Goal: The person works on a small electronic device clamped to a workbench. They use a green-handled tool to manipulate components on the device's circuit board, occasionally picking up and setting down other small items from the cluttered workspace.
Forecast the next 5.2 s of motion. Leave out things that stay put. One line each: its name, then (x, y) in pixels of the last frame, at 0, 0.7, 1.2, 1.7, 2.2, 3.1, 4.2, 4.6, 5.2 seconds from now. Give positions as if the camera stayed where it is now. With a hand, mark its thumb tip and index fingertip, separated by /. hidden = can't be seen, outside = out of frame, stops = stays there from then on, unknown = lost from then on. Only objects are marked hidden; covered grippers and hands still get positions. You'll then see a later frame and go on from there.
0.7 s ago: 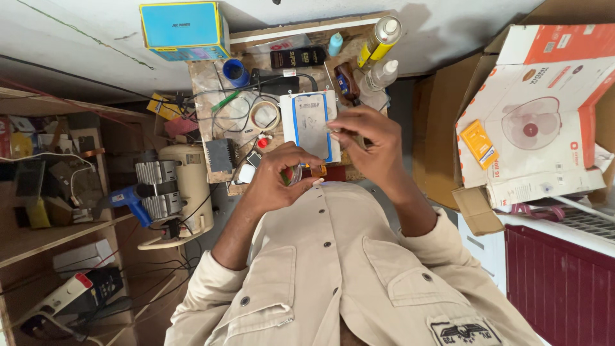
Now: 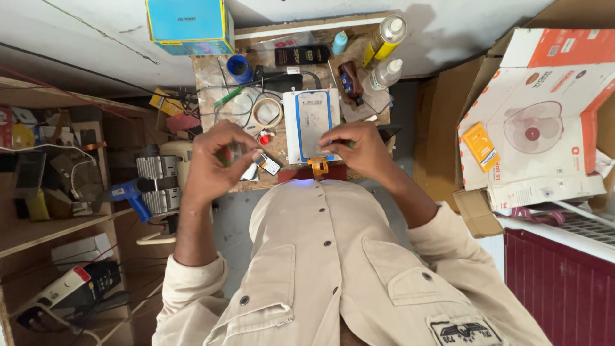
small green spool of thin wire: (226, 154) (211, 136) (239, 145) (212, 146) (197, 144) (183, 138) (212, 139) (201, 137) (266, 155)
small grayish wire grip: (329, 149) (345, 150) (340, 146) (335, 141) (330, 137) (315, 138) hidden hidden (329, 100)
left hand: (258, 152)/(255, 145) (240, 124)/(237, 122) (264, 137)/(261, 132) (241, 136)/(235, 131) (227, 128)/(220, 125) (212, 120)/(205, 117) (239, 131)/(234, 127) (233, 122)/(227, 117) (293, 151)/(290, 146)
right hand: (328, 146)/(322, 143) (348, 145)/(346, 140) (310, 144)/(316, 114) (310, 134)/(302, 130) (321, 134)/(320, 130) (312, 136)/(310, 132) (302, 122)/(293, 117) (297, 154)/(292, 149) (334, 101)/(329, 94)

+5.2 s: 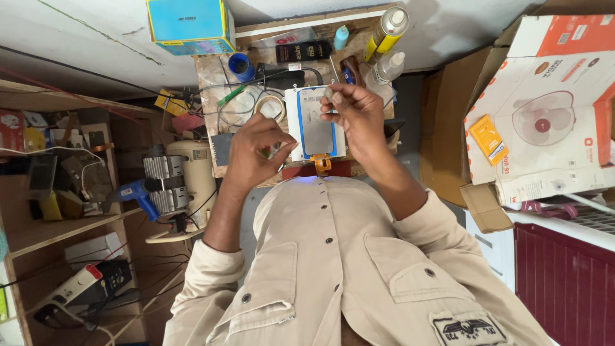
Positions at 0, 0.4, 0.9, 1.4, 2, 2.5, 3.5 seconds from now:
small green spool of thin wire: (266, 152) (278, 154) (303, 176) (307, 180) (314, 192) (314, 189) (308, 154)
small grayish wire grip: (330, 95) (333, 110) (337, 128) (341, 144) hidden hidden (366, 168)
left hand: (294, 148)/(291, 142) (300, 148)/(298, 144) (324, 170)/(324, 166) (322, 186)/(332, 169) (318, 203)/(337, 181) (320, 200)/(326, 185) (314, 168)/(314, 156)
right hand: (335, 96)/(330, 89) (328, 125)/(313, 116) (332, 133)/(330, 129) (349, 143)/(349, 140) (347, 158)/(339, 157) (342, 166)/(330, 163) (364, 167)/(355, 163)

